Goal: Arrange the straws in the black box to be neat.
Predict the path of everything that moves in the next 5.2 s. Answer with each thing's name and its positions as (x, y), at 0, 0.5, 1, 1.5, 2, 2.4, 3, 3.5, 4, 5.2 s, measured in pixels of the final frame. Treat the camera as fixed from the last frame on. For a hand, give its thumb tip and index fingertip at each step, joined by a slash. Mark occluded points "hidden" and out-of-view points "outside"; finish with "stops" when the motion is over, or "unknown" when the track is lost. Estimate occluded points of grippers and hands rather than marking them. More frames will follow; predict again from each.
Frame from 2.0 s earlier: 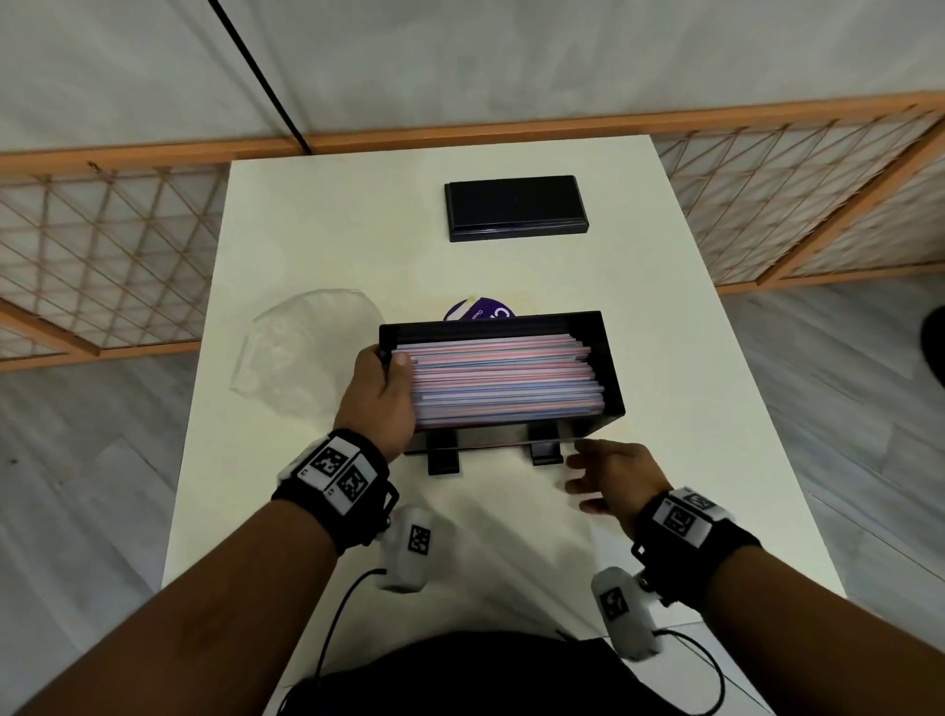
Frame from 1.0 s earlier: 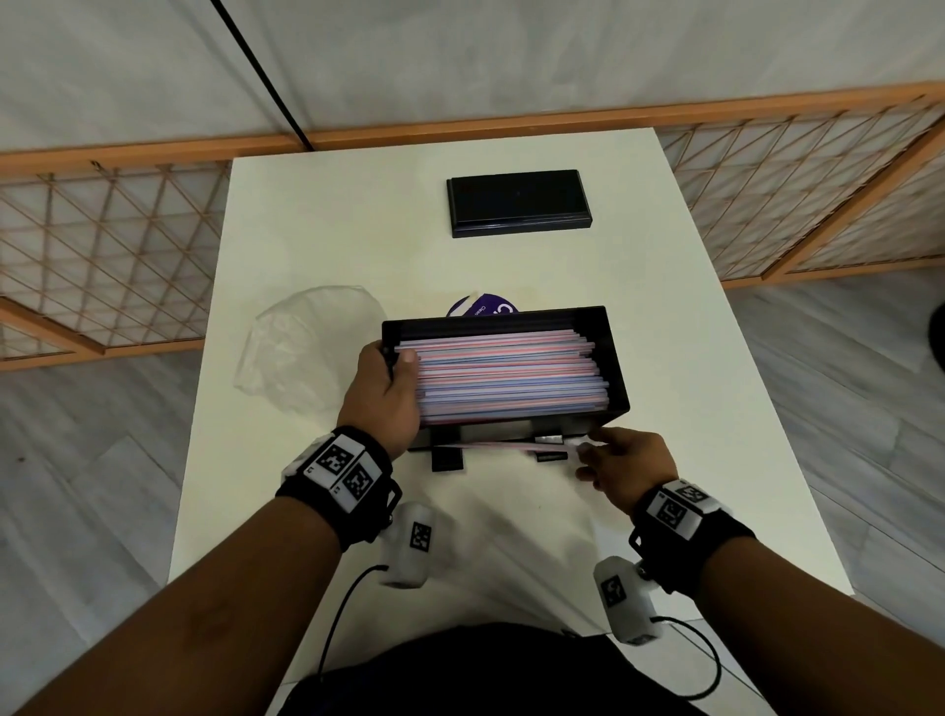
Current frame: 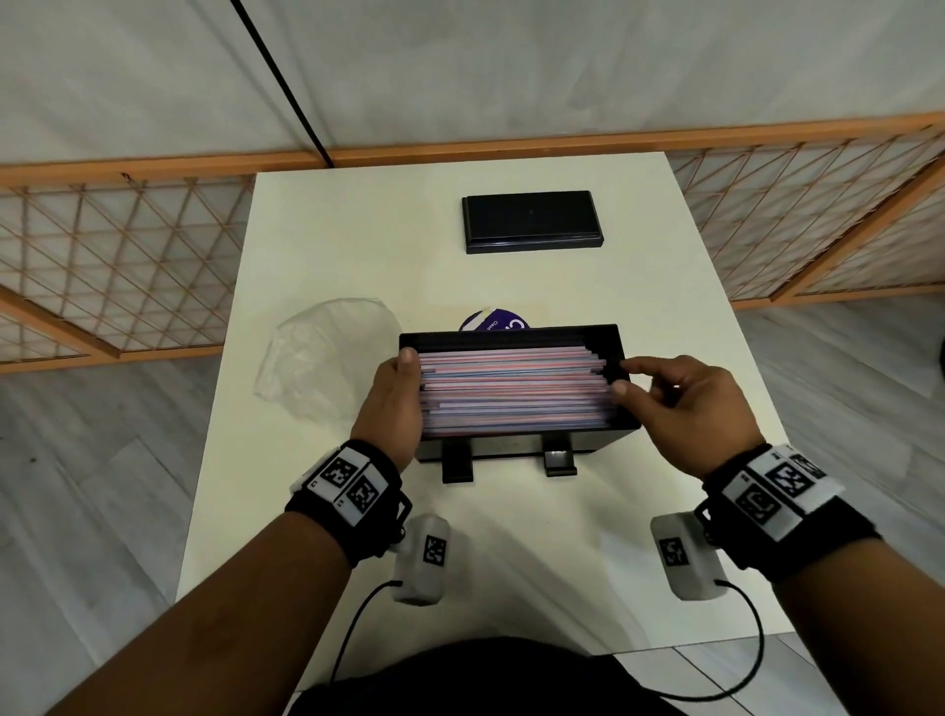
black straw dispenser box: (518, 394) (513, 393) (514, 392) (522, 339) (521, 393) (522, 397) (516, 399) (516, 399) (520, 400) (522, 396)
bunch of pink and blue straws: (515, 388) (508, 388) (514, 388) (518, 336) (521, 388) (511, 392) stops
single pale striped straw: hidden hidden hidden hidden (512, 462) (512, 462) (512, 462) (512, 462) (512, 462) (575, 443)
left hand: (410, 335)/(426, 356) (426, 376)/(418, 365) (407, 353)/(424, 360) (404, 315)/(456, 329) (425, 332)/(436, 368) (420, 317)/(411, 341) (476, 329)/(481, 366) (495, 341)/(490, 378) (458, 311)/(453, 345) (359, 325)/(410, 319)
right hand: (617, 386)/(620, 373) (563, 408)/(582, 420) (613, 378)/(616, 371) (651, 290)/(656, 323) (628, 378)/(616, 373) (603, 350)/(616, 352) (537, 354)/(534, 360) (532, 367)/(535, 378) (564, 355)/(585, 366) (680, 437)/(677, 436)

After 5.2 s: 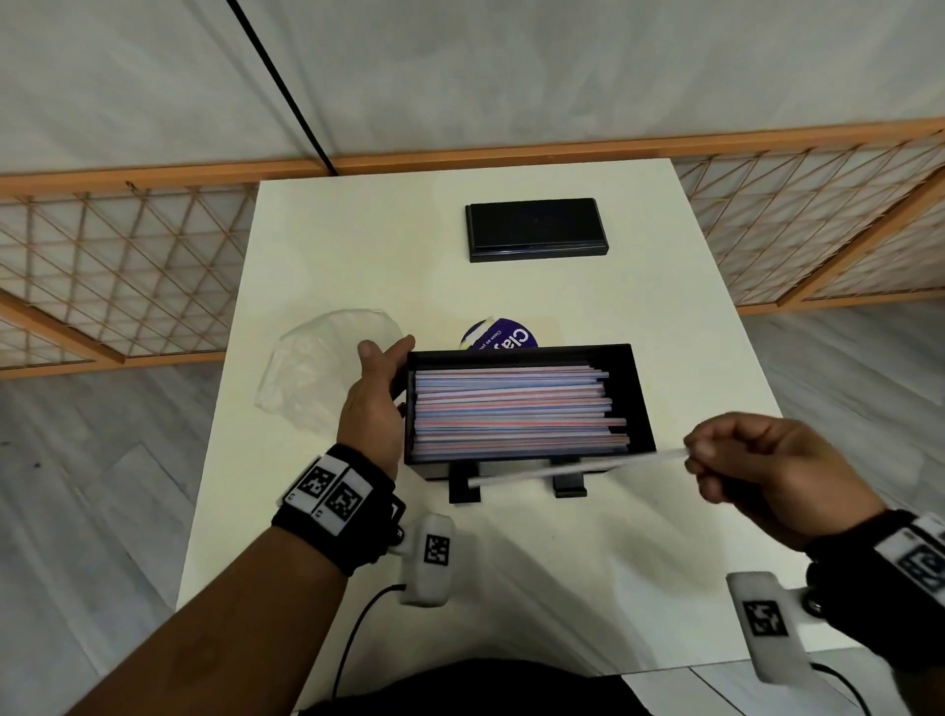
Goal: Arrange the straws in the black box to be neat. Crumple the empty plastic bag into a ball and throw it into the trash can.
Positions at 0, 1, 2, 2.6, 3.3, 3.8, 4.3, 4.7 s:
bunch of pink and blue straws: (514, 412) (485, 404) (502, 405) (500, 402) (500, 400) (506, 409) stops
clear plastic bag: (322, 366) (322, 366) (322, 366) (322, 366) (322, 366) (362, 389) (490, 245) (589, 235)
left hand: (361, 340)/(413, 333) (436, 404)/(441, 379) (481, 348)/(492, 383) (492, 353)/(489, 396) (457, 317)/(457, 351) (364, 404)/(358, 421) (431, 241)/(459, 275) (475, 288)/(471, 266)
right hand: (691, 460)/(687, 457) (483, 426)/(498, 405) (523, 367)/(515, 370) (521, 366)/(519, 378) (539, 350)/(539, 364) (579, 310)/(583, 327) (493, 348)/(460, 226) (579, 266)/(596, 283)

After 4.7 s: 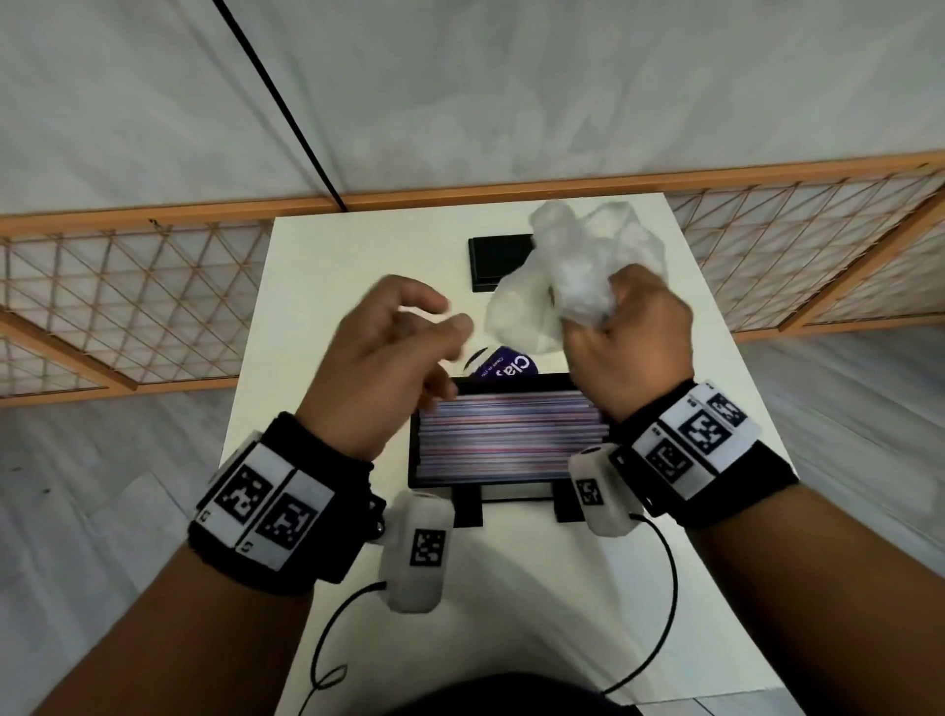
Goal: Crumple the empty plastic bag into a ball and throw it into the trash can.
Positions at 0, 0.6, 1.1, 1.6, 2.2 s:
clear plastic bag: (576, 273) (444, 365) (413, 466) (353, 475) (481, 627)
left hand: (473, 321)/(469, 300) (449, 335)/(454, 361) (442, 443)/(439, 376) (393, 523)/(364, 426) (494, 633)/(466, 596)
right hand: (570, 299)/(588, 315) (454, 414)/(467, 345) (409, 420)/(415, 454) (345, 521)/(357, 466) (453, 605)/(436, 617)

